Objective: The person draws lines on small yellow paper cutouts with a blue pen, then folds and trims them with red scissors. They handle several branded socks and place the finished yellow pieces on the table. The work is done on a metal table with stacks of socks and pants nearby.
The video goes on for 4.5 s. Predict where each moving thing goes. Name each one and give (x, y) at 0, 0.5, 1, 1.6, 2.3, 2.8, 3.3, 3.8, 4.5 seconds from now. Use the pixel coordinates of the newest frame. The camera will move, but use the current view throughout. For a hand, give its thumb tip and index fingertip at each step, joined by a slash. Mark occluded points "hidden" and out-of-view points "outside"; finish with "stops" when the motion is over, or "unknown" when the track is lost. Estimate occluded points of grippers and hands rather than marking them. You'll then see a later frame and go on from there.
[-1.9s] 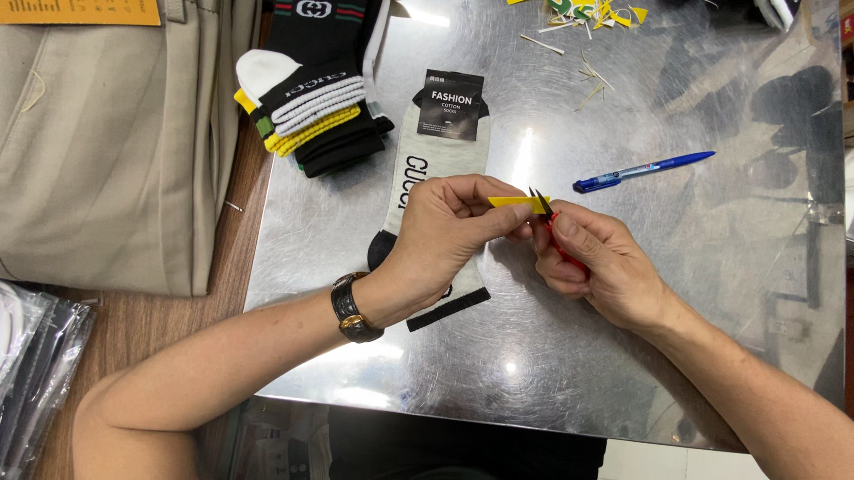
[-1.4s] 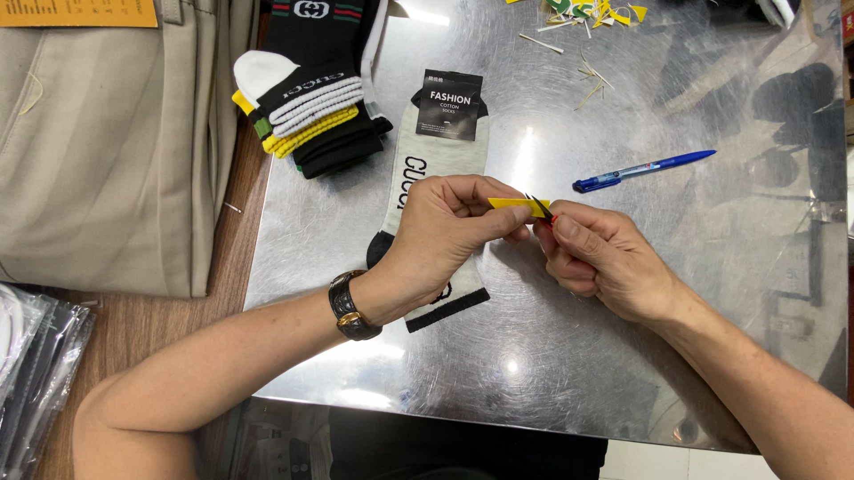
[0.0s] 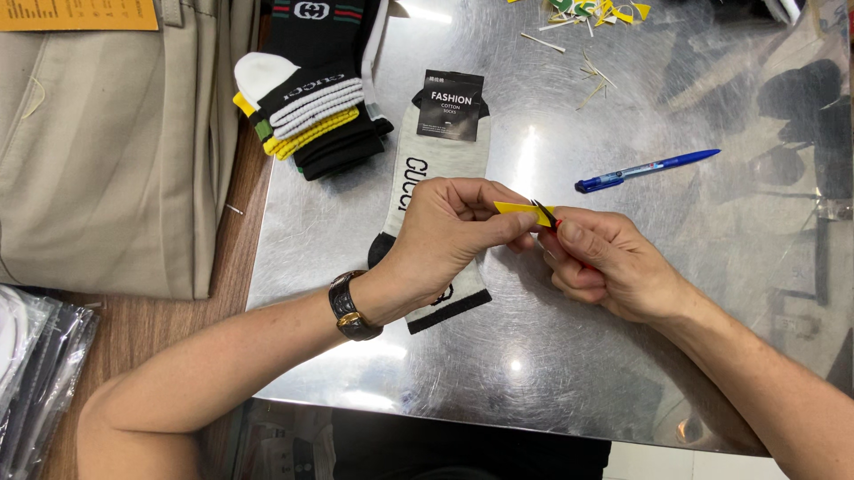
yellow paper cutout: (523, 211) (523, 210) (524, 214) (524, 218) (525, 223) (541, 199) (545, 201) (533, 216) (522, 211)
red thread-snip scissors: (559, 228) (561, 224) (561, 226) (562, 229) (560, 231) (673, 127) (619, 76) stops
left hand: (526, 220)/(536, 213) (526, 219)/(537, 215) (528, 227)/(537, 222) (529, 230)/(538, 223) (530, 235)/(538, 231) (518, 190)/(542, 197) (522, 217)/(540, 201) (530, 238)/(540, 201) (515, 222)/(518, 207)
right hand: (575, 221)/(556, 259) (565, 237)/(552, 256) (563, 244)/(545, 248) (565, 246)/(550, 252) (560, 247)/(550, 252) (651, 142)/(674, 104) (559, 207)/(551, 202) (559, 215)/(548, 212) (568, 205)/(568, 209)

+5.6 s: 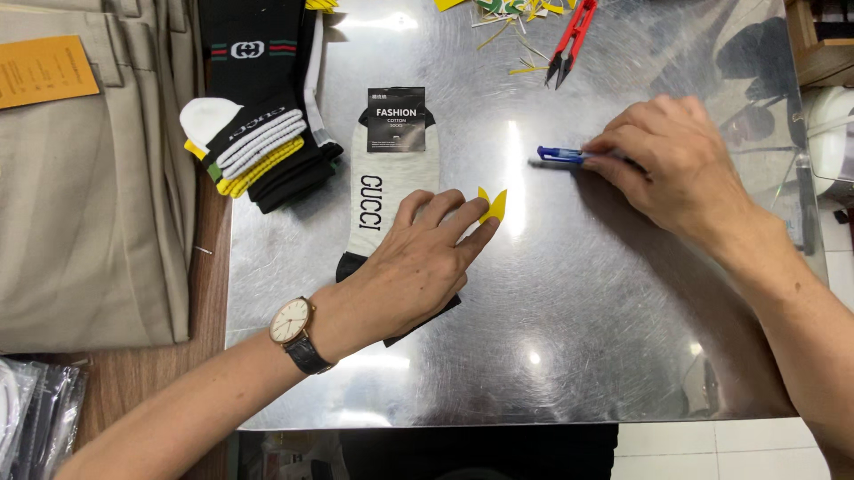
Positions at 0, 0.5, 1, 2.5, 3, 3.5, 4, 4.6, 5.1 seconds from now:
blue ballpoint pen: (594, 159) (611, 164) (609, 192) (612, 215) (616, 210) (614, 206) (620, 214) (622, 222) (619, 229)
left hand: (453, 269)/(490, 219) (461, 289)/(498, 229) (461, 295)/(493, 232) (464, 297)/(491, 232) (460, 292)/(489, 232) (459, 295)/(488, 236) stops
right hand: (592, 165)/(596, 140) (624, 132)/(606, 167) (547, 205)/(548, 198) (535, 205)/(551, 204) (540, 198)/(557, 198) (539, 199)/(554, 200) (541, 208)/(557, 206) (541, 218)/(557, 216) (536, 229)/(553, 227)

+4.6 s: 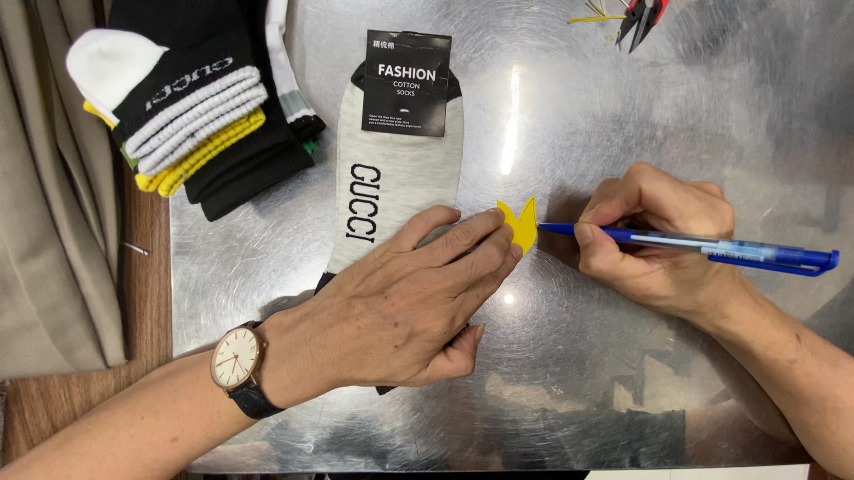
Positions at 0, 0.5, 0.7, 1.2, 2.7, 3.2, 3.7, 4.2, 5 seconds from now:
yellow paper cutout: (520, 227) (520, 226) (522, 226) (520, 226) (529, 246) (528, 245) stops
blue ballpoint pen: (686, 244) (683, 255) (682, 260) (678, 236) (680, 240) (680, 233) (679, 226) (675, 227) (663, 235)
left hand: (470, 326)/(511, 253) (471, 328)/(505, 255) (474, 330)/(499, 258) (468, 327)/(503, 256) (469, 334)/(512, 274) (470, 336)/(513, 275) (470, 337)/(510, 275) (476, 337)/(512, 258) (474, 337)/(513, 254)
right hand: (578, 225)/(600, 224) (571, 239)/(595, 240) (568, 246)/(592, 247) (572, 227)/(591, 230) (568, 242)/(592, 238) (569, 232)/(595, 228) (572, 220)/(595, 216) (574, 209)/(596, 208) (560, 226)/(582, 220)

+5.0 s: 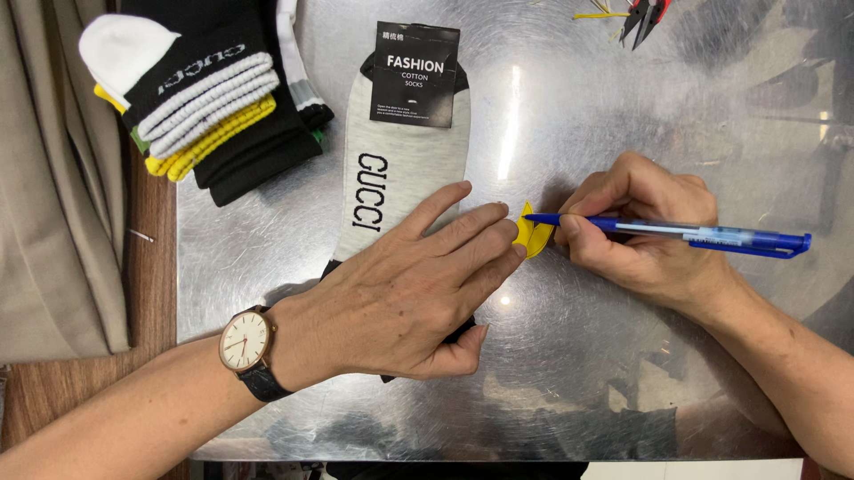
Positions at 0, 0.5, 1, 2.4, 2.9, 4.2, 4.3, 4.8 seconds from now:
left hand: (478, 330)/(518, 249) (481, 331)/(519, 246) (456, 315)/(520, 245) (462, 328)/(525, 256) stops
right hand: (564, 222)/(587, 216) (560, 236)/(578, 227) (561, 245)/(579, 235) (567, 248)/(587, 240) (561, 247)/(578, 236) (572, 248)/(591, 242) (573, 246)/(593, 241) (565, 252)/(586, 246)

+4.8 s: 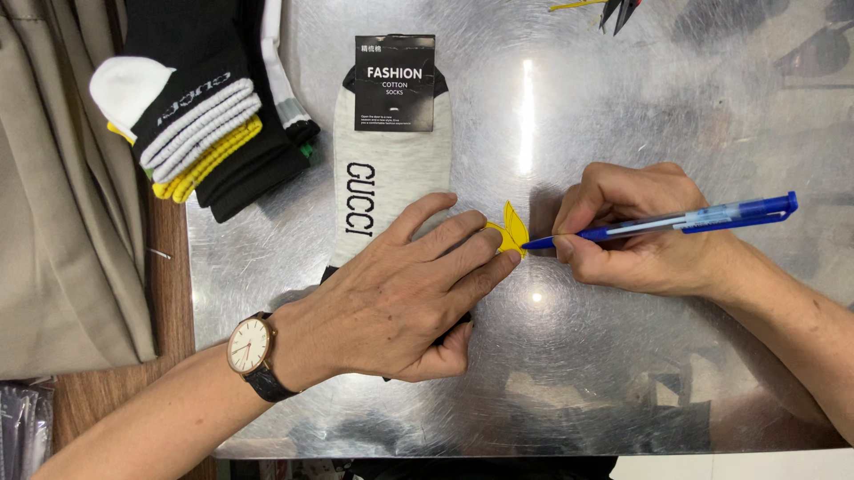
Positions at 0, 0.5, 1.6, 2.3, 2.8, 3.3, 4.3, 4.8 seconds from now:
yellow paper cutout: (510, 232) (510, 232) (507, 231) (508, 232) (509, 232) (526, 249) stops
blue ballpoint pen: (659, 224) (657, 216) (660, 218) (660, 214) (661, 222) (674, 213) (658, 207) (657, 214)
left hand: (457, 325)/(512, 255) (459, 325)/(511, 255) (458, 321)/(510, 252) (460, 326)/(512, 253) (460, 325)/(512, 254) (471, 331)/(507, 272) (471, 333)/(501, 281) (471, 335)/(497, 280)
right hand: (559, 249)/(579, 241) (559, 232)/(577, 225) (562, 246)/(582, 239) (561, 232)/(579, 225) (564, 247)/(583, 240) (571, 237)/(593, 229) (560, 232)/(578, 223) (561, 237)/(580, 230)

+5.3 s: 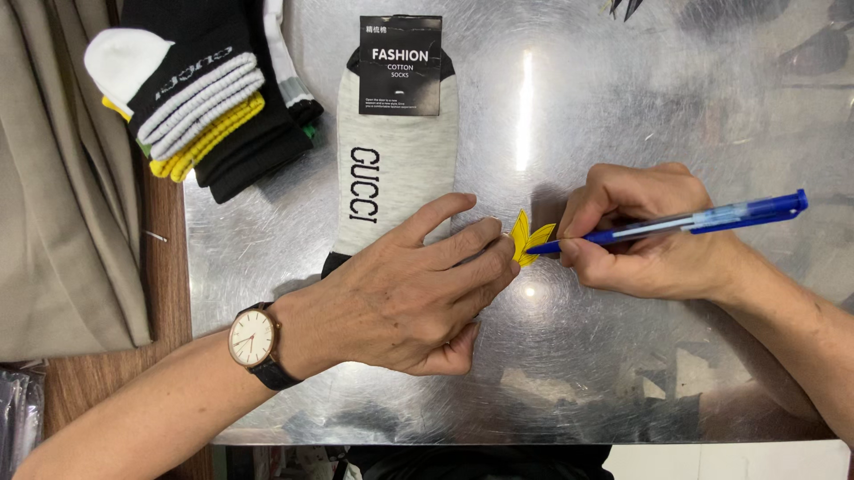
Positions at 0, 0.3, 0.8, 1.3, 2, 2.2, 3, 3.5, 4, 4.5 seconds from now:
yellow paper cutout: (530, 239) (529, 241) (529, 243) (528, 243) (528, 242) (528, 243) (528, 239) (524, 252) (506, 234) (510, 224)
blue ballpoint pen: (666, 225) (661, 230) (662, 218) (677, 251) (660, 234) (659, 232) (793, 474) (795, 377) (797, 282) (799, 189)
left hand: (470, 327)/(503, 267) (472, 326)/(504, 266) (474, 328)/(503, 271) (475, 330)/(501, 271) (473, 325)/(499, 272) (473, 324)/(500, 272) (474, 320)/(509, 263) (462, 338)/(509, 275) (451, 325)/(504, 266) (455, 308)/(498, 245)
right hand: (567, 249)/(586, 243) (562, 256)/(581, 248) (564, 234)/(581, 226) (570, 276)/(589, 269) (562, 255)/(579, 250) (561, 246)/(578, 240) (636, 416)/(612, 445) (665, 364)/(606, 397) outside/(711, 383) (709, 180)/(616, 217)

